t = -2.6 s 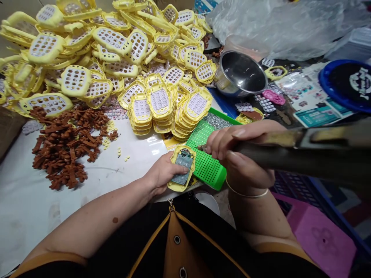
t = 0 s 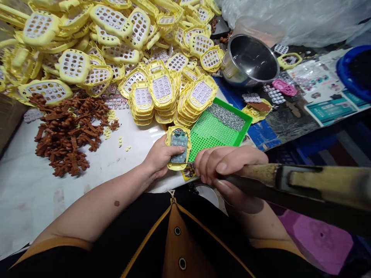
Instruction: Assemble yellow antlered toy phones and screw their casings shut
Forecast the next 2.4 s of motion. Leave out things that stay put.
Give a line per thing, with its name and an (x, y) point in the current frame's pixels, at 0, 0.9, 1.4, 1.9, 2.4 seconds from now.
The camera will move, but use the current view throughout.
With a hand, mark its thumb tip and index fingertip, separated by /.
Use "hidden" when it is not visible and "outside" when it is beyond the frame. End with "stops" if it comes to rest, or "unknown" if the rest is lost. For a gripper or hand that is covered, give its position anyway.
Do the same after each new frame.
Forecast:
yellow toy phone casing with circuit board: (178, 148) (104, 180) (90, 182) (84, 192) (104, 195)
electric screwdriver: (296, 188) (225, 183) stops
brown plastic antler piece: hidden hidden (108, 132) (104, 171) (110, 167)
left hand: (187, 150)/(184, 138) (111, 182)/(111, 165) (93, 184)/(98, 168) (90, 194)/(96, 176) (108, 198)/(114, 180)

